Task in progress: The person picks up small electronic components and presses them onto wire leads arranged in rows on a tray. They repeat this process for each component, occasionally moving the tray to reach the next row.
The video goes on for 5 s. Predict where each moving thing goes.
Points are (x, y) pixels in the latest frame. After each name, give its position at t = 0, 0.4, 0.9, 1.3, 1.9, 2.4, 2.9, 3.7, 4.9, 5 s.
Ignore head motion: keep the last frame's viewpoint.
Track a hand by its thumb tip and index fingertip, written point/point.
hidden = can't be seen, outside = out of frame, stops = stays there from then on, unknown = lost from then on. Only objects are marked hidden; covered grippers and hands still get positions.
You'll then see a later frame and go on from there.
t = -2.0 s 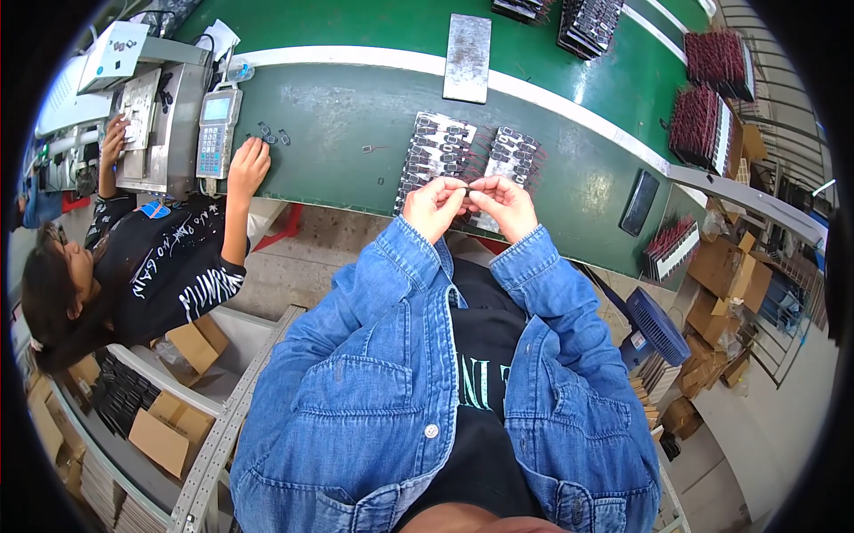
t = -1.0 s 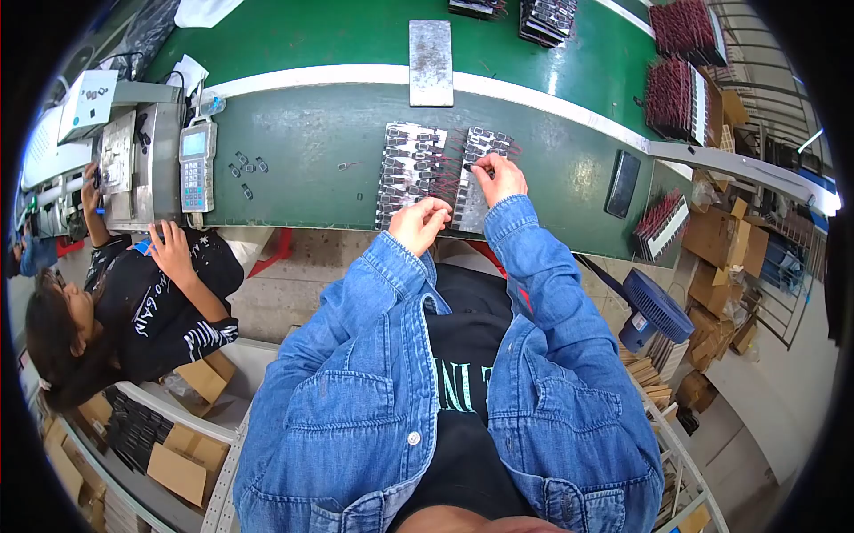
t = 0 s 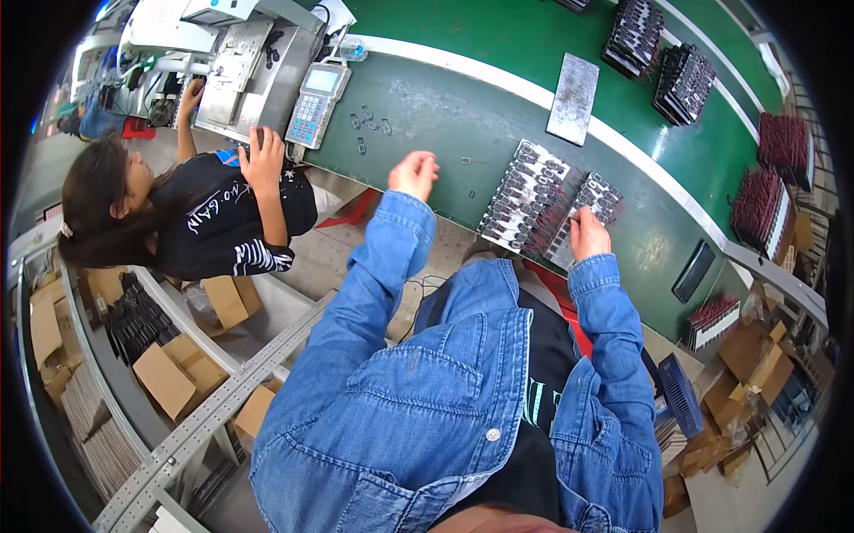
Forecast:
small black component with red wire leads: (386, 127) (387, 131) (405, 130) (411, 137) (430, 139) (542, 217) (546, 224) (545, 227) (553, 237) (553, 237)
left hand: (427, 160)/(430, 157) (395, 130)/(383, 130) (418, 140)/(415, 137) (409, 150)/(402, 144) (437, 147)/(430, 138) (537, 223)/(545, 207) (541, 231)/(548, 215) (541, 232)/(549, 218) (545, 236)/(550, 232) (544, 238)/(549, 234)
right hand: (575, 222)/(578, 220) (583, 228)/(581, 224) (578, 223)/(574, 215) (581, 226)/(578, 216) (560, 226)/(557, 219) (552, 220)/(550, 218) (555, 226)/(554, 223) (553, 232)/(558, 224) (556, 242)/(560, 233) (556, 244)/(560, 235)

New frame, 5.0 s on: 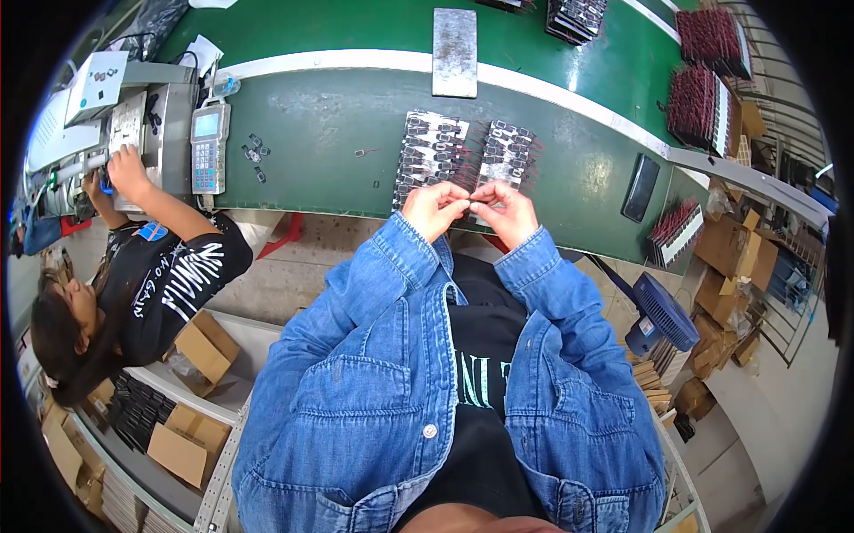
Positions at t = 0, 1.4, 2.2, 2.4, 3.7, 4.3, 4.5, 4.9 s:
small black component with red wire leads: (470, 201) (508, 178) hidden hidden hidden hidden hidden hidden
tiny black plastic piece: hidden (542, 194) (544, 203) (538, 175) (526, 165) (538, 169) (538, 170) (550, 171)
left hand: (461, 205)/(465, 199) (501, 183)/(498, 177) (507, 187)/(508, 177) (506, 179)/(512, 160) (489, 177)/(513, 152) (505, 158)/(525, 137) (507, 160)/(525, 138) (465, 154)/(475, 130)
right hand: (475, 207)/(476, 197) (541, 198)/(548, 197) (544, 207)/(551, 202) (540, 184)/(545, 178) (529, 171)/(532, 167) (541, 176)/(544, 171) (541, 179)/(544, 173) (550, 176)/(551, 171)

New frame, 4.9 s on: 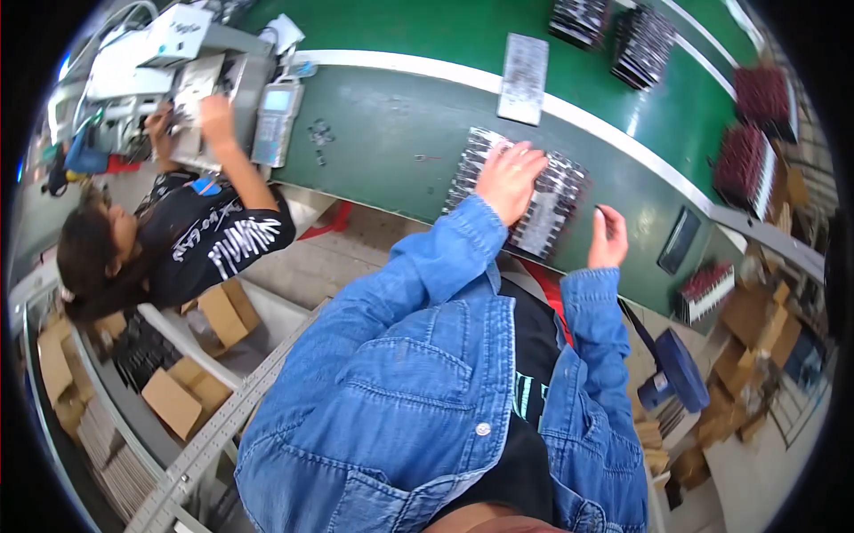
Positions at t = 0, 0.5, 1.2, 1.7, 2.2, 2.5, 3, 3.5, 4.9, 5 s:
small black component with red wire leads: hidden hidden (432, 173) (518, 214) (517, 215) (519, 220) (523, 237) (539, 204) (555, 206) (555, 206)
tiny black plastic piece: (596, 208) (516, 212) (498, 216) (524, 217) hidden hidden hidden hidden hidden hidden
left hand: (520, 178)/(533, 156) (331, 161)/(322, 159) (431, 180)/(430, 170) (515, 223)/(520, 207) (516, 224)/(520, 209) (517, 228)/(521, 213) (518, 241)/(522, 234) (526, 204)/(526, 200) (467, 193)/(470, 187) (462, 192)/(464, 186)
right hand: (596, 213)/(598, 208) (522, 218)/(522, 209) (506, 223)/(500, 216) (530, 218)/(526, 212) (528, 223)/(530, 215) (530, 222)/(531, 215) (525, 239)/(528, 229) (563, 233)/(567, 209) (561, 234)/(562, 215) (561, 235)/(562, 217)

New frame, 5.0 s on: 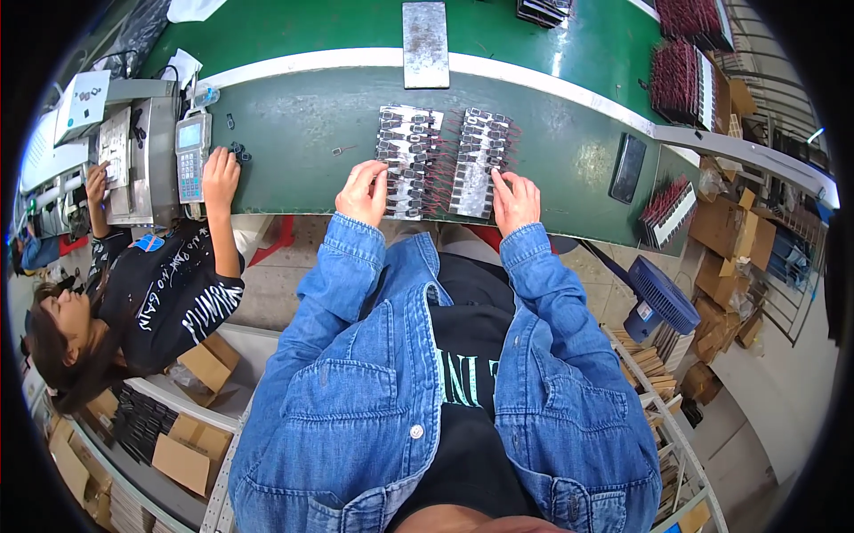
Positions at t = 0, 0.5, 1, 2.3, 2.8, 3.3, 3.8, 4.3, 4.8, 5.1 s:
small black component with red wire leads: hidden hidden (241, 162) (444, 172) (446, 181) (445, 191) (451, 201) (468, 178) (484, 175) (486, 175)
left hand: (383, 173)/(383, 167) (292, 174)/(290, 171) (246, 165)/(241, 167) (438, 184)/(440, 167) (438, 185)/(447, 173) (439, 190)/(449, 184) (448, 199)/(450, 199) (457, 180)/(456, 176) (476, 179)/(472, 174) (478, 177)/(473, 175)
right hand: (499, 191)/(495, 173) (501, 184)/(501, 177) (503, 182)/(505, 176) (459, 176)/(456, 169) (458, 184)/(458, 177) (454, 191)/(456, 184) (454, 203)/(456, 191) (496, 193)/(500, 186) (505, 202)/(511, 199) (523, 203)/(530, 201)

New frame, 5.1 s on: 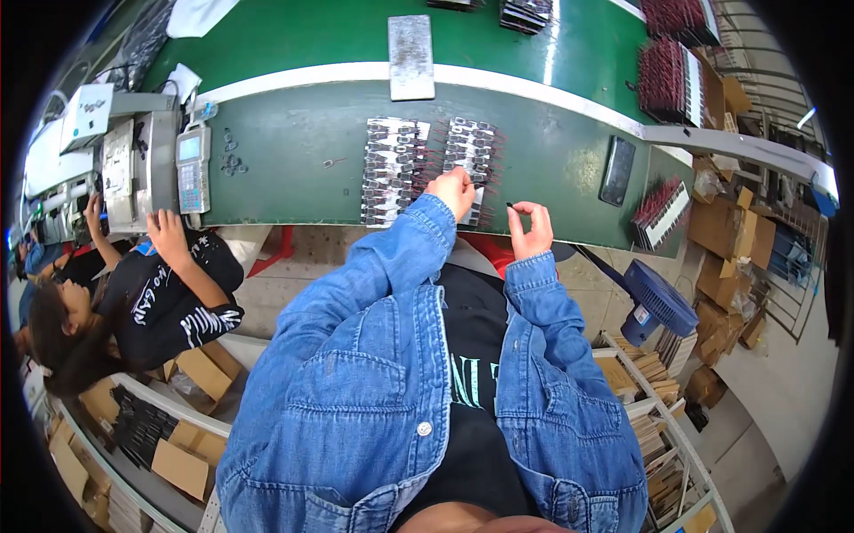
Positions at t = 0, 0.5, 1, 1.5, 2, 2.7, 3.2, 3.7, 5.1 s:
small black component with red wire leads: hidden hidden (246, 162) (453, 192) (449, 191) (449, 202) (452, 205) (457, 202) hidden
tiny black plastic piece: (510, 205) (526, 192) (495, 194) hidden hidden hidden hidden hidden hidden
left hand: (470, 188)/(465, 186) (336, 144)/(334, 144) (260, 158)/(256, 167) (447, 202)/(443, 197) (443, 202)/(446, 185) (445, 208)/(454, 193) (448, 208)/(457, 199) (451, 201)/(458, 198) (390, 186)/(391, 181)
right hand: (514, 211)/(520, 209) (526, 199)/(529, 191) (499, 200)/(501, 193) (462, 193)/(460, 187) (458, 194)/(457, 189) (458, 202)/(459, 196) (458, 205)/(463, 194) (462, 207)/(467, 195) (485, 212)/(489, 208)

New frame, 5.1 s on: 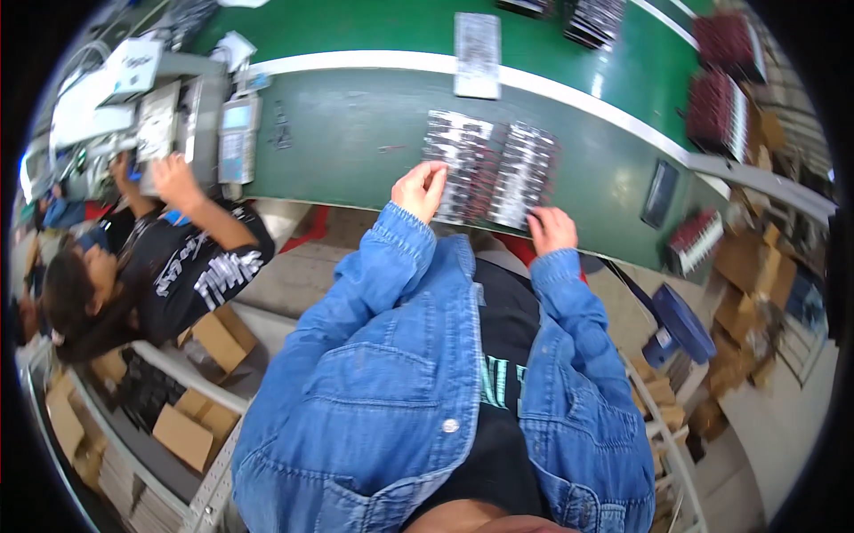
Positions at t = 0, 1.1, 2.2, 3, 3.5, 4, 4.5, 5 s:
small black component with red wire leads: hidden (306, 143) (416, 147) (492, 188) (496, 196) (495, 199) (496, 208) (497, 201)
tiny black plastic piece: hidden (530, 210) (496, 181) hidden hidden hidden hidden hidden
left hand: (444, 181)/(444, 175) (314, 142)/(306, 146) (412, 151)/(406, 138) (485, 193)/(493, 175) (493, 201)/(501, 185) (489, 201)/(493, 192) stops
right hand: (531, 217)/(536, 214) (535, 219)/(540, 212) (504, 190)/(502, 183) (503, 187)/(501, 183) (503, 195)/(503, 183) (504, 204)/(508, 187) (507, 206)/(506, 201) (505, 202)/(504, 198)

